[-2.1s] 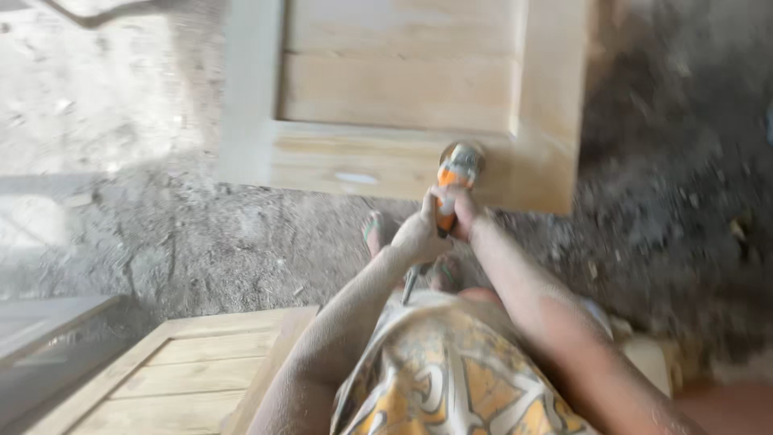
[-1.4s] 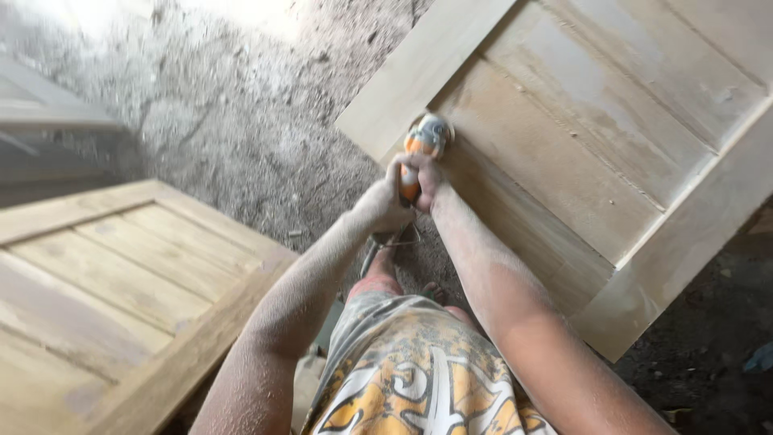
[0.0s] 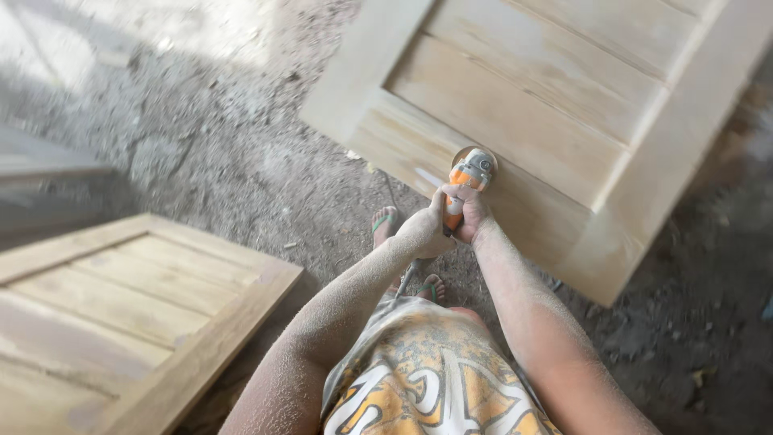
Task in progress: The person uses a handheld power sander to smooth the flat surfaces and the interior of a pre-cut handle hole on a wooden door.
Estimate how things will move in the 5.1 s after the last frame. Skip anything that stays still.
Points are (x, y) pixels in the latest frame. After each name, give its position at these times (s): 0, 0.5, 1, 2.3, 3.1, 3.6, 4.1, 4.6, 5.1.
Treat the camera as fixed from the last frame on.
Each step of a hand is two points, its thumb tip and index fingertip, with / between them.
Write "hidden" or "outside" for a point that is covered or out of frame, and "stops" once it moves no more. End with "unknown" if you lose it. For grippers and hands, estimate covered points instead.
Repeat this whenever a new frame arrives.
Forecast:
orange handheld power sander: (464, 184) (332, 167) (517, 190) (333, 186) (584, 271) (465, 231) (350, 182) (503, 238) (528, 270)
black power cord: (405, 283) (307, 282) (439, 277) (306, 296) (484, 322) (386, 310) (301, 283) (423, 316) (432, 331)
left hand: (447, 244)/(437, 187) (339, 226)/(313, 178) (489, 252)/(483, 200) (340, 245)/(316, 195) (543, 317)/(554, 259) (436, 287)/(437, 229) (341, 246)/(325, 188) (471, 292)/(472, 237) (487, 324)/(499, 261)
right hand: (448, 189)/(443, 186) (316, 175)/(318, 174) (493, 205)/(486, 202) (318, 197)/(319, 194) (565, 265)/(557, 259) (445, 234)/(444, 229) (329, 190)/(330, 185) (484, 239)/(478, 235) (509, 270)/(502, 265)

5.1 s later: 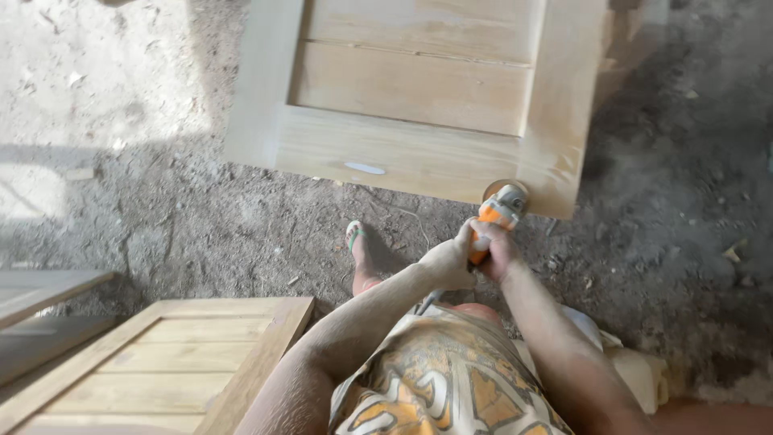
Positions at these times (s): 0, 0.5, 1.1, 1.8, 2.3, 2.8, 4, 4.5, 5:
orange handheld power sander: (495, 217) (347, 205) (354, 192) (515, 211) (331, 189) (338, 209) (356, 182) (341, 182) (538, 187)
black power cord: (424, 304) (319, 310) (328, 301) (445, 295) (329, 296) (328, 319) (333, 293) (334, 296) (467, 278)
left hand: (472, 280)/(465, 218) (350, 269)/(325, 220) (357, 252)/(331, 203) (493, 269)/(487, 209) (350, 248)/(321, 210) (353, 264)/(320, 218) (364, 245)/(333, 196) (352, 242)/(322, 197) (523, 248)/(507, 189)
right hand: (478, 223)/(472, 221) (329, 217)/(333, 211) (336, 204)/(338, 199) (500, 213)/(490, 211) (320, 197)/(322, 197) (321, 215)/(325, 214) (342, 188)/(342, 190) (325, 192)/(328, 193) (522, 185)/(509, 190)

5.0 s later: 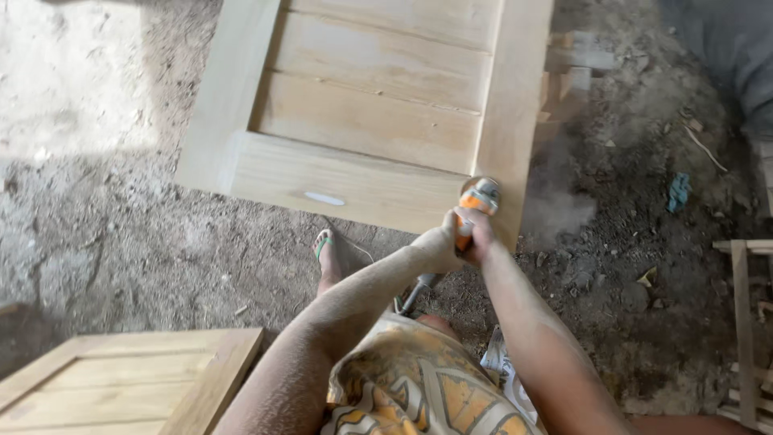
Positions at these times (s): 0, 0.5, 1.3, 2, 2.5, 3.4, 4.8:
orange handheld power sander: (472, 210) (401, 207) (338, 181) (474, 235) (255, 210) (476, 221) (377, 231)
black power cord: (409, 298) (354, 311) (319, 299) (402, 314) (242, 321) (403, 298) (340, 336)
left hand: (459, 267)/(445, 212) (391, 266)/(376, 221) (347, 249)/(316, 195) (451, 291)/(451, 239) (268, 267)/(238, 225) (458, 273)/(450, 220) (375, 295)/(353, 243)
right hand: (459, 208)/(448, 213) (387, 212)/(384, 214) (323, 190)/(322, 192) (459, 231)/(448, 234) (237, 221)/(242, 219) (462, 216)/(450, 219) (361, 236)/(360, 236)

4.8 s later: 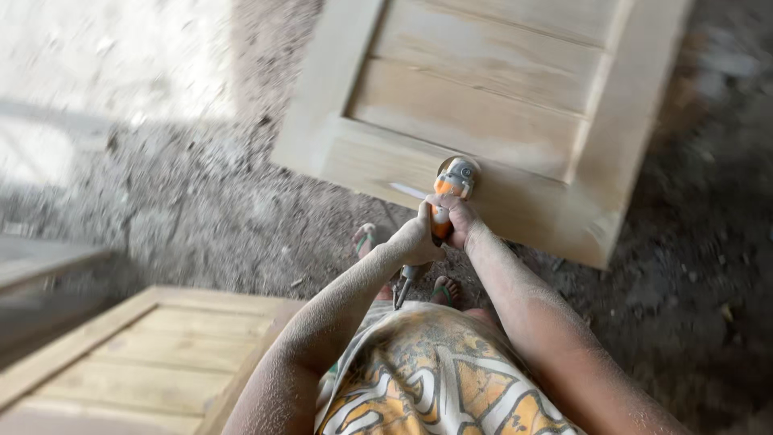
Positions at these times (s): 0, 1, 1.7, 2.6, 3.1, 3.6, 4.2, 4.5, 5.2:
orange handheld power sander: (448, 193) (370, 177) (421, 192) (410, 232) (301, 182) (481, 212) (523, 231) (393, 217) (451, 192)
black power cord: (400, 294) (345, 284) (371, 293) (362, 324) (282, 291) (415, 295) (441, 302) (352, 315) (389, 287)
left hand: (439, 258)/(421, 204) (373, 240)/(348, 192) (415, 256)/(403, 205) (399, 296)/(384, 246) (312, 243)/(284, 197) (457, 266)/(455, 216) (492, 284)/(492, 230) (387, 270)/(367, 229) (432, 251)/(419, 197)
right hand: (432, 197)/(428, 198) (358, 185)/(356, 185) (407, 195)/(404, 195) (393, 238)/(391, 235) (284, 192)/(287, 190) (462, 211)/(458, 211) (508, 229)/(501, 228) (376, 221)/(373, 218) (433, 195)/(429, 194)

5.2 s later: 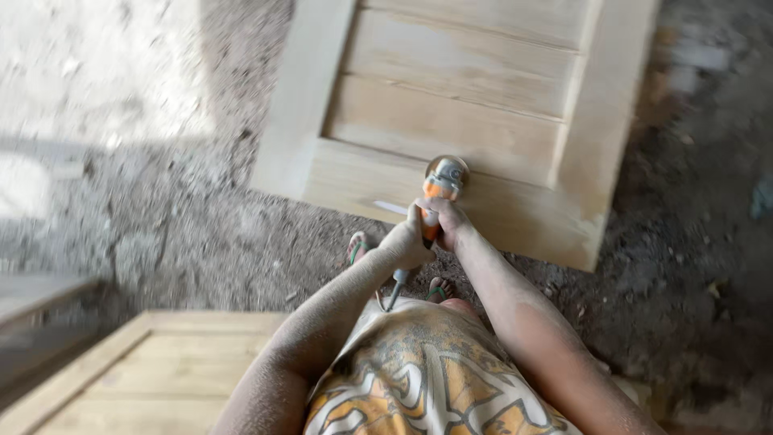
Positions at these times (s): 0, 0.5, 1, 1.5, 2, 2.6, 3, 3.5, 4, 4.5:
orange handheld power sander: (438, 195) (562, 224) (433, 229) (503, 218) (511, 235) (486, 239) (367, 223) (281, 214) (387, 200) (547, 247)
black power cord: (391, 297) (480, 299) (402, 332) (425, 305) (370, 254) (357, 253) (348, 330) (286, 312) (362, 308) (470, 331)
left hand: (429, 256)/(408, 204) (540, 280)/(530, 221) (432, 288)/(413, 236) (476, 276)/(468, 223) (478, 289)/(488, 259) (465, 297)/(457, 241) (374, 283)/(346, 240) (306, 262)/(278, 226) (390, 262)/(366, 217) (529, 302)/(516, 245)
right hand: (421, 200)/(418, 199) (548, 221)/(536, 219) (423, 236)/(420, 232) (486, 220)/(480, 216) (494, 236)/(486, 233) (472, 240)/(465, 237) (351, 235)/(351, 232) (264, 224)/(267, 223) (373, 209)/(370, 210) (532, 238)/(520, 238)

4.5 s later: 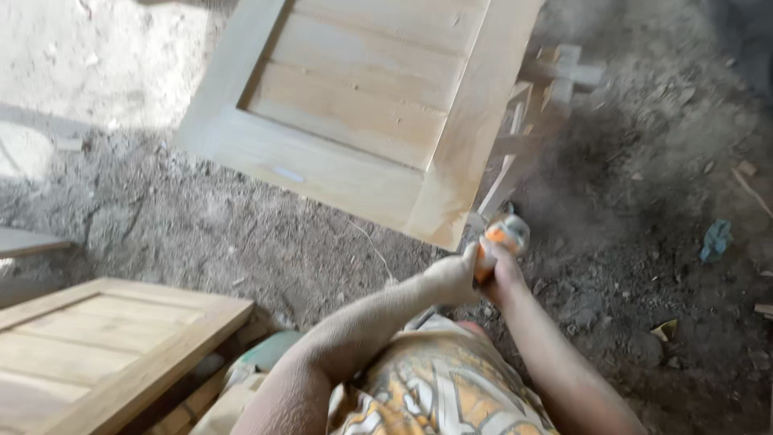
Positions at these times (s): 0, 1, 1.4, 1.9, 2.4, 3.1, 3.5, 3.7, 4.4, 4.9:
orange handheld power sander: (498, 245) (683, 244) (718, 297) (536, 205) (683, 174) (553, 177) (540, 210) (543, 215) (578, 177) (578, 176)
black power cord: (417, 320) (509, 306) (382, 331) (303, 233) (380, 239) (423, 295) (437, 313) (438, 309) (439, 299) (448, 293)
left hand: (474, 294)/(469, 241) (387, 333)/(378, 320) (299, 334)/(298, 337) (13, 70)/outside (437, 261)/(415, 260) (470, 307)/(457, 307) (471, 317)/(458, 313) (475, 315)/(460, 313) (478, 306)/(462, 308) (489, 301)/(471, 303)
right hand: (485, 236)/(476, 238) (689, 249)/(673, 232) (738, 292)/(709, 280) (559, 195)/(538, 170) (658, 180)/(656, 166) (551, 195)/(554, 178) (544, 232)/(545, 212) (547, 234)/(547, 216) (567, 196)/(571, 183) (569, 194)/(575, 181)

